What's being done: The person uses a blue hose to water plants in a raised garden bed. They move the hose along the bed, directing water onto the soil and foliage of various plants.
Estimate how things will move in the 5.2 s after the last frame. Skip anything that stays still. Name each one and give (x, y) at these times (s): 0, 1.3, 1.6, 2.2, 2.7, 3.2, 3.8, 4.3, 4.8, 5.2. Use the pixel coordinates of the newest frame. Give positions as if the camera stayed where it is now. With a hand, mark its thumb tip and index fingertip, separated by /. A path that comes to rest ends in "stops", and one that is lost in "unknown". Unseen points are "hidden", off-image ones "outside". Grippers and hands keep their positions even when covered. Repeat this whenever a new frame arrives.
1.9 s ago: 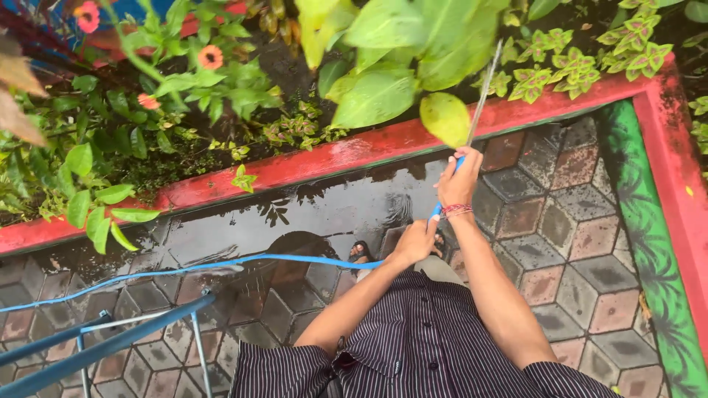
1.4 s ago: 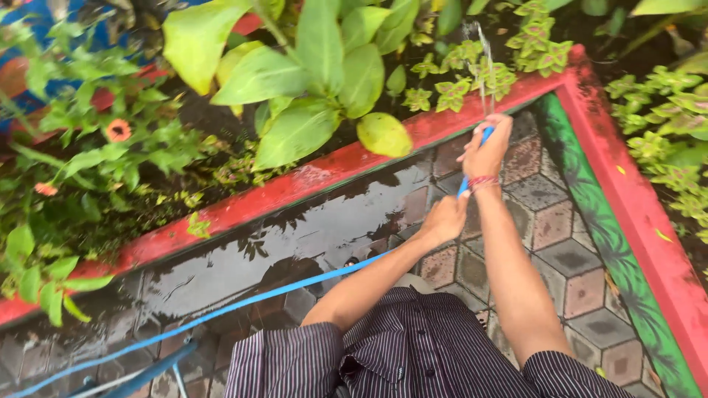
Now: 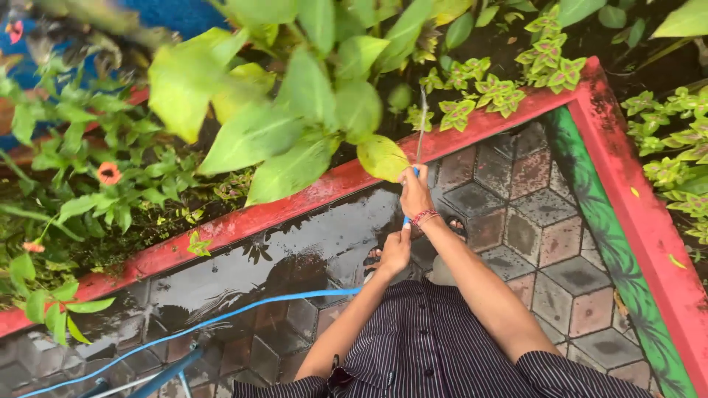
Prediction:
blue garden hose: (288, 297) (376, 210) (348, 227) (413, 182) (468, 182) (488, 165) (499, 173) (471, 182) (439, 201) (445, 197)
left hand: (407, 225)/(411, 247) (479, 156)/(493, 170) (456, 177)/(471, 192) (516, 122)/(534, 132) (559, 76)/(574, 90) (574, 32)/(591, 44) (575, 15)/(600, 24) (557, 41)/(570, 60) (538, 83)/(548, 98) (551, 75)/(559, 92)
right hand: (407, 185)/(402, 180) (459, 104)/(458, 107) (437, 131)/(436, 133) (493, 57)/(491, 63) outside/(543, 2) outside outside outside (510, 12)/(509, 17) (518, 7)/(520, 12)

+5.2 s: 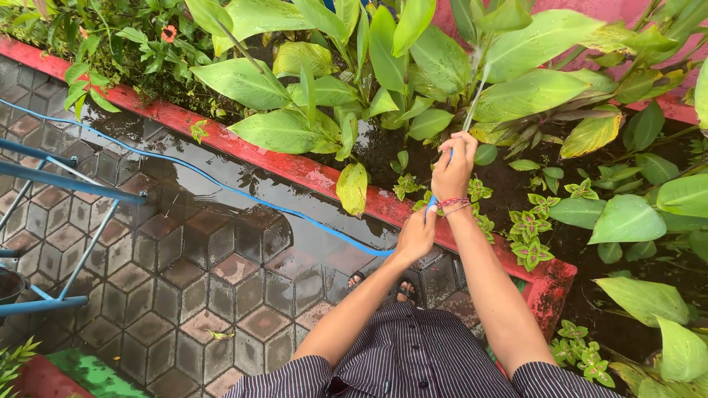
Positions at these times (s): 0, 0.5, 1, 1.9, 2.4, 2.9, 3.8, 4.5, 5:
left hand: (433, 208)/(435, 227) (415, 223)/(421, 244) (414, 240)/(418, 260) (415, 255)/(415, 274) (415, 255)/(416, 274) (398, 265)/(400, 280) (392, 250)/(397, 266) (394, 234)/(398, 254) (393, 243)/(395, 261)
right hand: (450, 149)/(446, 152) (421, 168)/(416, 169) (425, 193)/(422, 193) (423, 213)/(421, 211) (424, 214)/(422, 211) (403, 224)/(402, 222) (394, 202)/(390, 204) (407, 181)/(402, 183) (405, 197)/(400, 196)

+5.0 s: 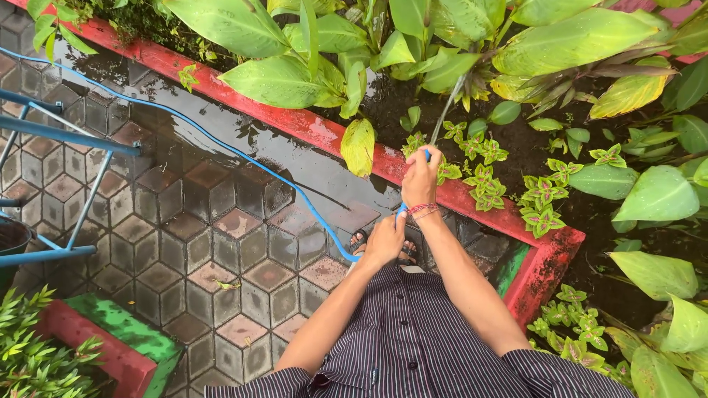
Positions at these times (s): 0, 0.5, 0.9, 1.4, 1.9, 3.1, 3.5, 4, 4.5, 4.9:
blue garden hose: (292, 185) (274, 184) (265, 179) (320, 223) (376, 252) (375, 254) (376, 248) (355, 242) stops
left hand: (402, 216)/(403, 233) (387, 206)/(390, 225) (379, 216)/(385, 232) (460, 253)/(460, 271) (515, 276)/(511, 288) (513, 282)/(507, 295) (509, 279)/(502, 292) (496, 271)/(493, 287) (485, 268)/(483, 284) (495, 270)/(490, 286)
right hand: (417, 165)/(412, 164) (409, 147)/(400, 148) (410, 157)/(403, 158) (475, 194)/(468, 195) (528, 208)/(521, 213) (527, 216)/(522, 222) (522, 214)/(516, 220) (507, 207)/(501, 212) (497, 204)/(493, 209) (504, 204)/(501, 210)

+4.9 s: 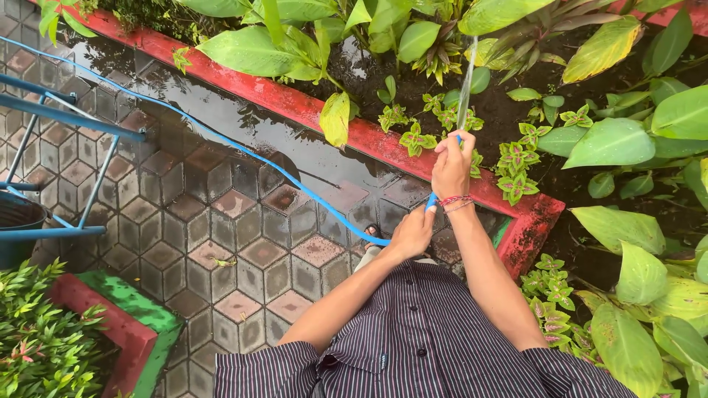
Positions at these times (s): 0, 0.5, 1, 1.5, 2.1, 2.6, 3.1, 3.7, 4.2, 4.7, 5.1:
blue garden hose: (299, 185) (304, 185) (305, 183) (307, 182) (308, 146) (316, 141) (329, 196) (324, 219) (395, 202) (237, 101) (264, 123)
left hand: (432, 208)/(432, 226) (437, 207)/(436, 225) (439, 205)/(438, 223) (437, 202)/(438, 220) (419, 171)/(417, 190) (404, 168)/(388, 183) (398, 227)/(380, 229) (377, 281)/(359, 277) (388, 201)/(375, 210) (339, 124)/(335, 144) (390, 147)/(385, 165)
right hand: (447, 148)/(442, 153) (452, 148)/(445, 153) (451, 147)/(447, 150) (451, 142)/(446, 145) (462, 132)/(459, 129) (455, 147)/(456, 142) (456, 238)/(456, 236) (424, 307)/(427, 309) (448, 195)/(448, 191) (372, 79)/(366, 76) (434, 99)/(429, 96)

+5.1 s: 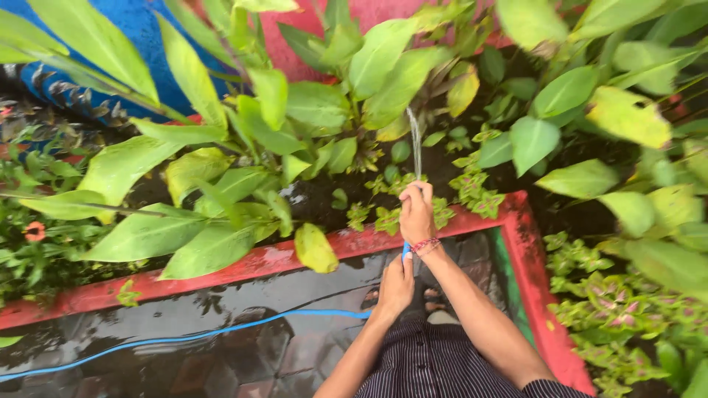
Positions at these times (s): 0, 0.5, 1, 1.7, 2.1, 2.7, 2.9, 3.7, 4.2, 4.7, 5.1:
blue garden hose: (288, 313) (336, 324) (308, 372) outside (397, 364) outside outside outside outside outside outside
left hand: (406, 256)/(412, 273) (461, 257)/(465, 275) (420, 303)/(435, 319) (393, 373)/(406, 392) (395, 363)/(407, 382) (410, 363)/(421, 391) (423, 370)/(433, 392) (449, 361)/(464, 386) (490, 360)/(495, 377) (481, 340)/(489, 360) (475, 343)/(480, 359)
right hand: (409, 198)/(405, 199) (449, 202)/(456, 199) (400, 249)/(396, 246) (377, 314)/(374, 317) (392, 329)/(378, 322) (404, 324)/(396, 328) (413, 325)/(405, 325) (416, 333)/(421, 325) (465, 304)/(467, 303) (457, 291)/(456, 291) (447, 293)/(447, 292)

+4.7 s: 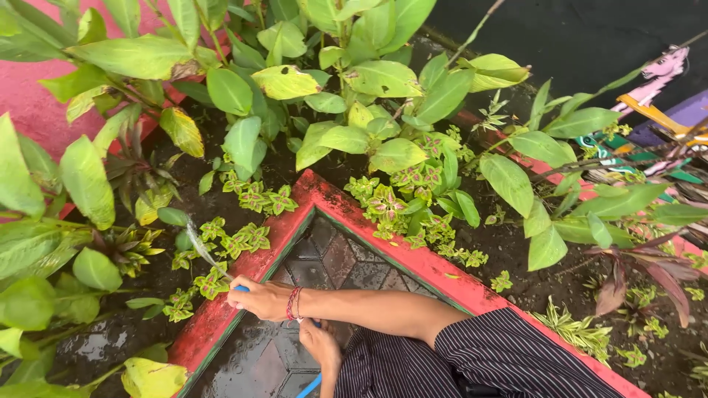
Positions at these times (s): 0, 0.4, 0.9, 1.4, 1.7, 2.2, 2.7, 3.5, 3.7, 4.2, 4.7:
blue garden hose: (310, 387) outside outside (309, 251) (336, 246) outside outside outside outside outside outside
left hand: (305, 318)/(319, 327) (303, 325)/(313, 333) (304, 325)/(314, 336) (345, 304)/(361, 324) (347, 305)/(367, 327) (261, 340)/(285, 347) (244, 371)/(269, 363) (265, 359)/(288, 367) (269, 370)/(293, 377) (276, 356)/(298, 364) (266, 375)/(291, 388)
right hand: (245, 304)/(240, 306) (237, 314)/(236, 313) (240, 310)/(239, 309) (314, 274)/(298, 264) (331, 266)/(321, 251) (203, 318)/(182, 319) (174, 363)/(157, 371) (204, 348)/(195, 353) (211, 361)/(202, 367) (223, 345)/(211, 349) (223, 352)/(217, 354)

